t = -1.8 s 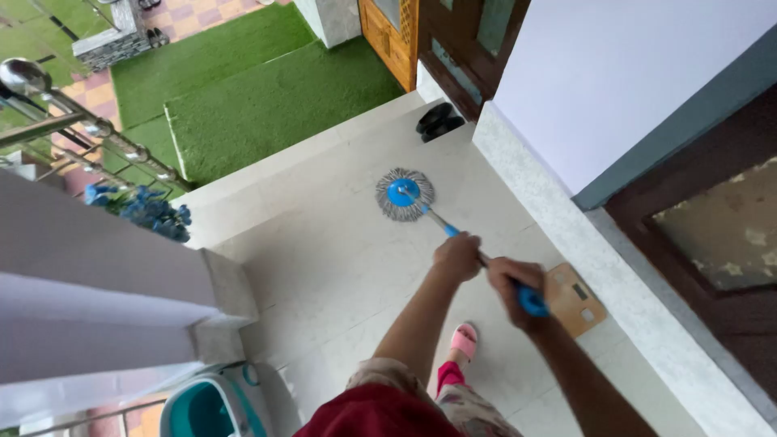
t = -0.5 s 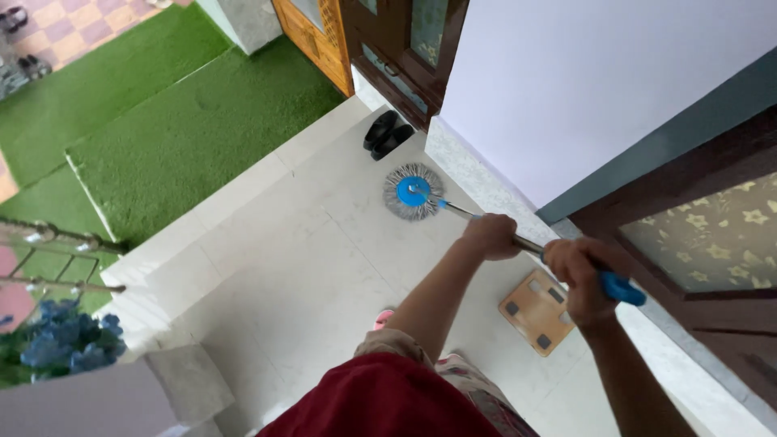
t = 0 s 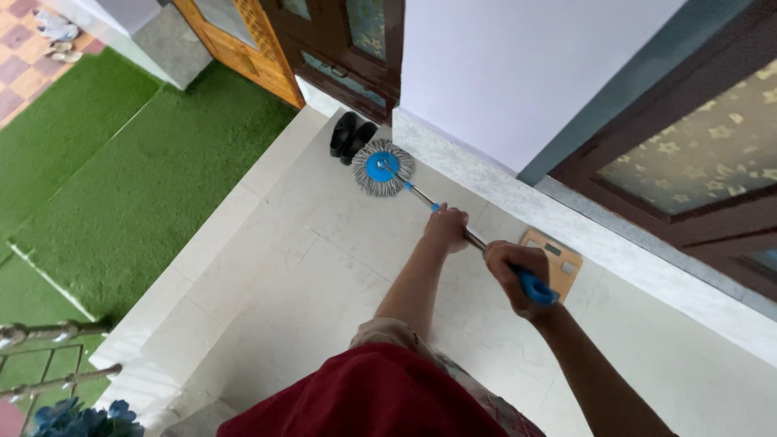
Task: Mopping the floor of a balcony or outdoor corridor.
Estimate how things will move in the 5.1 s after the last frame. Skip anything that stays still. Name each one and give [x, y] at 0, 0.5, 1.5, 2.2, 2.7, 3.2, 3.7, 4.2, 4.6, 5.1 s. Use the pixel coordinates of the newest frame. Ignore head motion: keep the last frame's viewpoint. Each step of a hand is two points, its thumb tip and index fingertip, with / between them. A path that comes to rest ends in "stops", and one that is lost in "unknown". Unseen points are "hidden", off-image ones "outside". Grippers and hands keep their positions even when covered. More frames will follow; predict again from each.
spin mop with steel and blue handle: [435, 208] [597, 292] [386, 288] outside outside [518, 413] [413, 362] outside outside outside
left hand: [467, 236]/[464, 227] [624, 319]/[623, 315] [438, 299]/[436, 298] outside outside outside [465, 367]/[459, 362] outside outside outside
right hand: [495, 262]/[499, 271] outside/[773, 426] [503, 339]/[501, 361] outside outside outside [566, 431]/outside outside outside outside

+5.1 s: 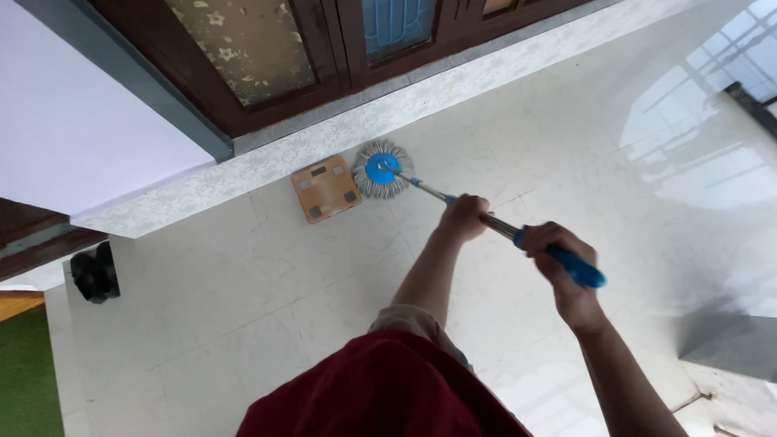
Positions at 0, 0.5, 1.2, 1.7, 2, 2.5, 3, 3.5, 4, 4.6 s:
spin mop with steel and blue handle: [449, 200] [495, 193] [654, 207] [592, 158] [596, 137] [725, 177] [766, 195] [700, 143] [697, 125] outside
left hand: [494, 212]/[482, 218] [534, 210]/[518, 218] [668, 234]/[656, 240] [585, 188]/[581, 188] [592, 175]/[594, 153] [735, 209]/[722, 208] [772, 231]/[759, 226] [695, 179]/[687, 172] [695, 165]/[691, 153] outside
right hand: [545, 254]/[543, 253] [608, 251]/[617, 269] outside [696, 211]/[693, 215] [674, 193]/[676, 194] outside outside outside outside outside

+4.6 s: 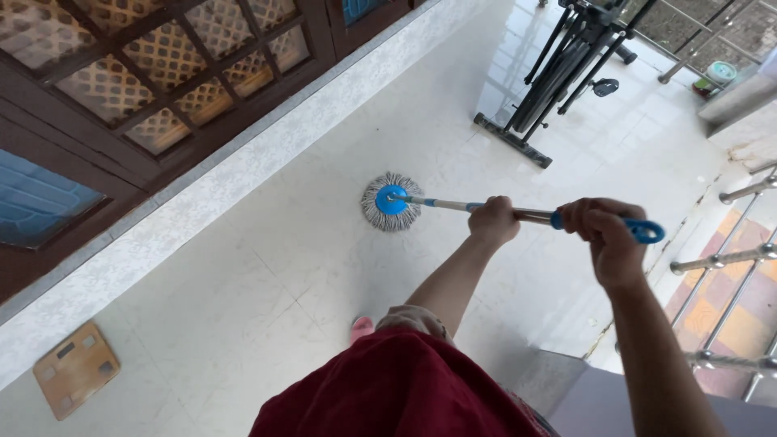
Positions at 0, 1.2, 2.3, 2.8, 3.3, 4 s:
spin mop with steel and blue handle: [471, 208] [408, 174] [425, 150] [493, 146] [532, 157] [459, 196]
left hand: [518, 221]/[508, 216] [450, 188]/[441, 180] [449, 177]/[446, 165] [521, 169]/[512, 170] [583, 179]/[574, 184] [513, 190]/[502, 196]
right hand: [595, 216]/[598, 238] [516, 188]/[516, 212] [456, 211]/[465, 217] [538, 213]/[539, 224] [676, 223]/[675, 241] [619, 208]/[623, 233]

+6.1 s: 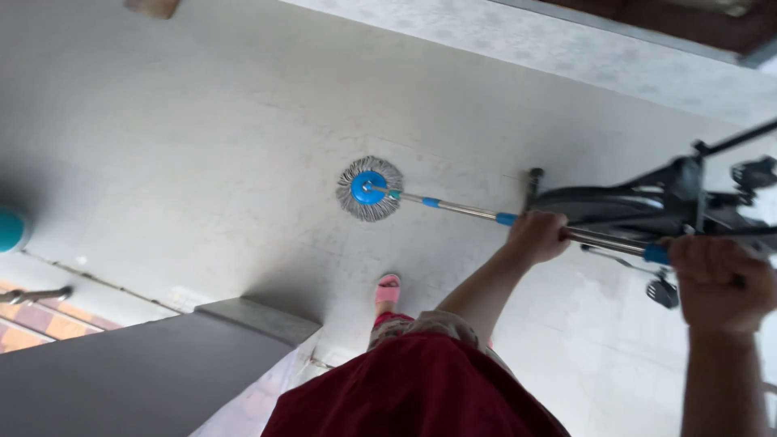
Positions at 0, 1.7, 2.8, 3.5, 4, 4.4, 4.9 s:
spin mop with steel and blue handle: [505, 218] [465, 245] [396, 190] [244, 214] [339, 194] [472, 189] [351, 187]
left hand: [568, 239]/[557, 238] [513, 257]/[513, 240] [455, 179]/[453, 183] [297, 207]/[285, 200] [394, 181]/[386, 177] [529, 182]/[521, 176] [400, 181]/[394, 175]
right hand: [732, 254]/[720, 284] [696, 242]/[694, 268] [559, 108]/[547, 139] [315, 183]/[327, 200] [452, 125]/[455, 146] [668, 136]/[651, 162] [463, 147]/[468, 161]

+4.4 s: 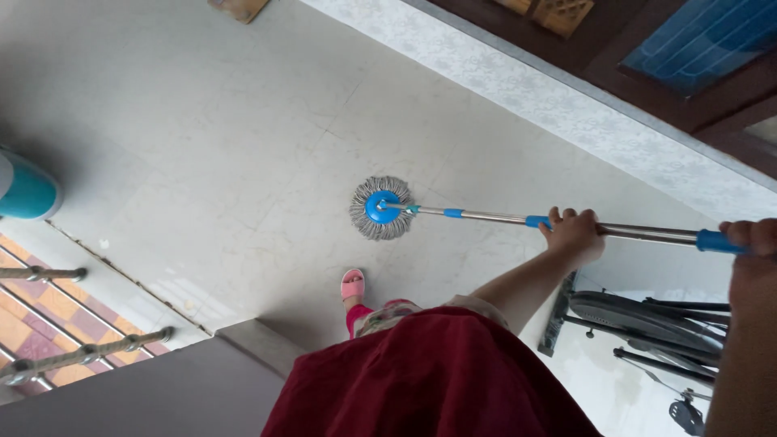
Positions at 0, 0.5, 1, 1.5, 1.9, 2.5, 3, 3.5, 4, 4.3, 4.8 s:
spin mop with steel and blue handle: [537, 222] [417, 184] [324, 147] [492, 153] [485, 130] [309, 127] [436, 110] [552, 104] [445, 74] [431, 56] [490, 91]
left hand: [601, 234]/[593, 224] [464, 191]/[458, 183] [381, 163]/[360, 141] [562, 152]/[545, 136] [541, 128]/[531, 123] [364, 144]/[337, 124] [501, 126]/[461, 96] [594, 126]/[587, 93] [483, 107]/[479, 79] [465, 81]/[470, 53] [546, 82]/[542, 72]
right hand: outside/[756, 259] [559, 183]/[560, 199] [403, 149]/[409, 165] [693, 124]/[696, 143] [676, 86]/[676, 107] [373, 144]/[367, 151] [606, 61]/[603, 84] outside [562, 83]/[562, 99] [554, 46]/[555, 61] [671, 31]/[671, 54]

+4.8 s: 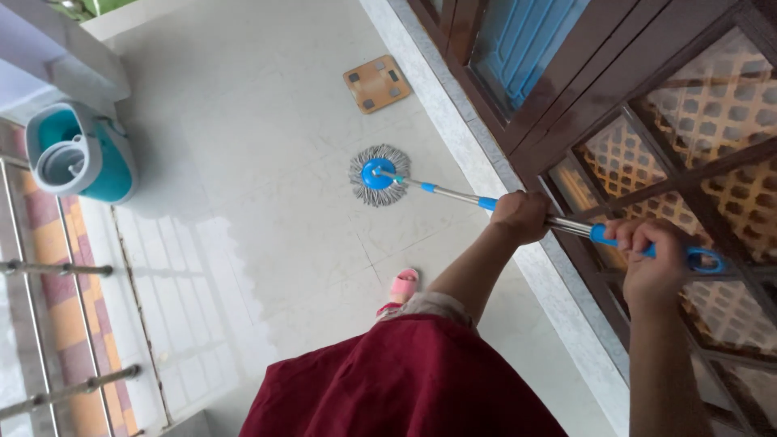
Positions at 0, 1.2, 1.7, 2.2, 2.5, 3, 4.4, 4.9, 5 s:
spin mop with steel and blue handle: [488, 204] [344, 156] [441, 211] [336, 177] [259, 156] [309, 165] [151, 94] [102, 70] [68, 69]
left hand: [542, 221]/[543, 212] [384, 188]/[389, 165] [501, 226]/[502, 223] [391, 196]/[391, 190] [313, 185]/[307, 169] [362, 179]/[366, 181] [221, 114]/[230, 115] [176, 101]/[176, 92] [145, 107]/[139, 88]
right hand: [650, 231]/[645, 250] [421, 166]/[420, 182] [608, 208]/[604, 231] [443, 172]/[442, 190] [333, 169]/[329, 185] [414, 149]/[410, 166] [196, 53]/[194, 77] [108, 60]/[114, 69] [46, 73]/[60, 73]

